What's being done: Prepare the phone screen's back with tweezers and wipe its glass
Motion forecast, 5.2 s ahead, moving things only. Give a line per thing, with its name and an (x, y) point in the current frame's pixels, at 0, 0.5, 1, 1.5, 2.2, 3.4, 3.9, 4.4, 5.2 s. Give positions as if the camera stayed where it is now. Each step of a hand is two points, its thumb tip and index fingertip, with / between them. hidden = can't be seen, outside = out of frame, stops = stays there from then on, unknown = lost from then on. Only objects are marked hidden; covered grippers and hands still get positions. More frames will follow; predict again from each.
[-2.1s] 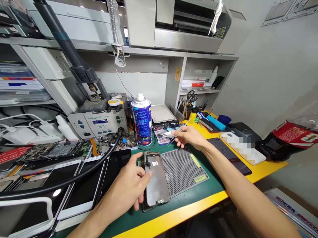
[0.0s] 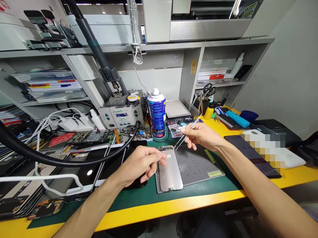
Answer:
metal tweezers: (186, 134) (189, 132) (189, 133) (187, 133) (189, 130) (188, 135) (191, 130) (193, 127) (196, 124)
left hand: (163, 157)/(167, 164) (161, 183)/(169, 183) outside outside outside (158, 193)/(168, 179) (135, 193)/(136, 199) outside outside
right hand: (181, 130)/(186, 136) (182, 129)/(187, 136) (179, 132)/(186, 139) (179, 134)/(186, 137) (178, 132)/(184, 135) (180, 132)/(186, 141) (183, 128)/(188, 136) (184, 126)/(188, 131) (185, 127)/(187, 129)

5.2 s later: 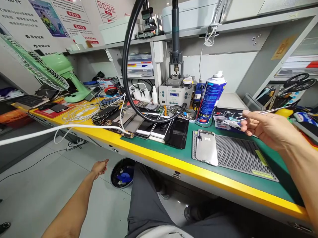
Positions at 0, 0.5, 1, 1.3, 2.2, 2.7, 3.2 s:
metal tweezers: (258, 114) (270, 109) (303, 114) outside (307, 115) (247, 127) (260, 123)
thin white stick tool: hidden (252, 134) (252, 134) (252, 134) (252, 134) (231, 124) (241, 116)
left hand: (111, 159)/(111, 163) (131, 166)/(124, 170) (205, 169)/(212, 165) (212, 163)/(217, 150) (206, 160)/(212, 148) (206, 160)/(211, 149) unknown
right hand: (241, 115)/(243, 117) (256, 108)/(257, 113) (269, 114)/(270, 119) (281, 115)/(280, 122) (274, 112)/(266, 116) (240, 125)/(238, 122) (251, 116)/(249, 115)

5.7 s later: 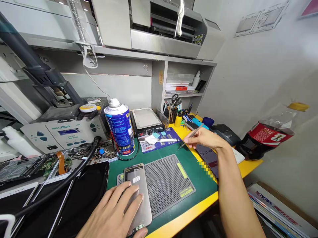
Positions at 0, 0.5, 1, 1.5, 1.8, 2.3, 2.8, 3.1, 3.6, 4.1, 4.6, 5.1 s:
metal tweezers: (191, 136) (191, 137) (179, 141) (163, 159) (161, 162) (170, 150) (168, 141) stops
left hand: (139, 221)/(141, 196) (138, 224)/(142, 196) (139, 223)/(141, 198) (133, 202)/(141, 195) (136, 197)/(143, 198) (135, 187)/(128, 206) (130, 185)/(128, 200) (131, 187)/(129, 200) (131, 187)/(129, 199) stops
right hand: (185, 141)/(188, 146) (185, 142)/(187, 145) (177, 145)/(174, 144) (161, 167)/(155, 165) (159, 173)/(153, 170) (166, 157)/(160, 154) (158, 147)/(158, 147) stops

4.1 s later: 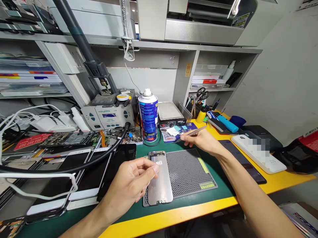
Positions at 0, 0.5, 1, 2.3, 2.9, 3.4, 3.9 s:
metal tweezers: (191, 134) (191, 133) (191, 134) (195, 133) (185, 144) (184, 148) (185, 147)
left hand: (159, 165)/(157, 175) (159, 165)/(156, 176) (160, 164)/(158, 176) (159, 165)/(157, 176) (158, 163)/(162, 171) stops
right hand: (181, 137)/(182, 141) (181, 137)/(181, 140) (181, 137)/(181, 140) (185, 135)/(186, 140) (179, 149)/(176, 149) (178, 154)/(174, 154) (179, 155)/(175, 153)

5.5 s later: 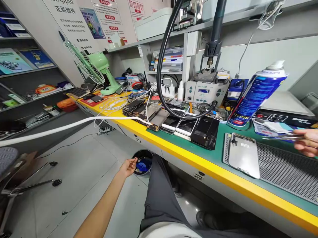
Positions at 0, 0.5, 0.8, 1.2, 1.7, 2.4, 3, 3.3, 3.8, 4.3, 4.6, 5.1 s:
phone screen with silver metal back: (244, 155) (244, 155) (244, 155) (244, 155) (244, 155) (242, 153) (262, 146) (272, 136) (272, 151) (268, 157) stops
left hand: (135, 155)/(138, 156) (135, 156)/(137, 158) (136, 156)/(137, 159) (174, 178)/(163, 179) (240, 143)/(240, 149) (257, 158)/(248, 131) (272, 126)/(259, 127) (262, 131)/(263, 126) (277, 148)/(268, 141) (280, 155)/(264, 142) (280, 155)/(264, 143) (278, 156)/(266, 144)

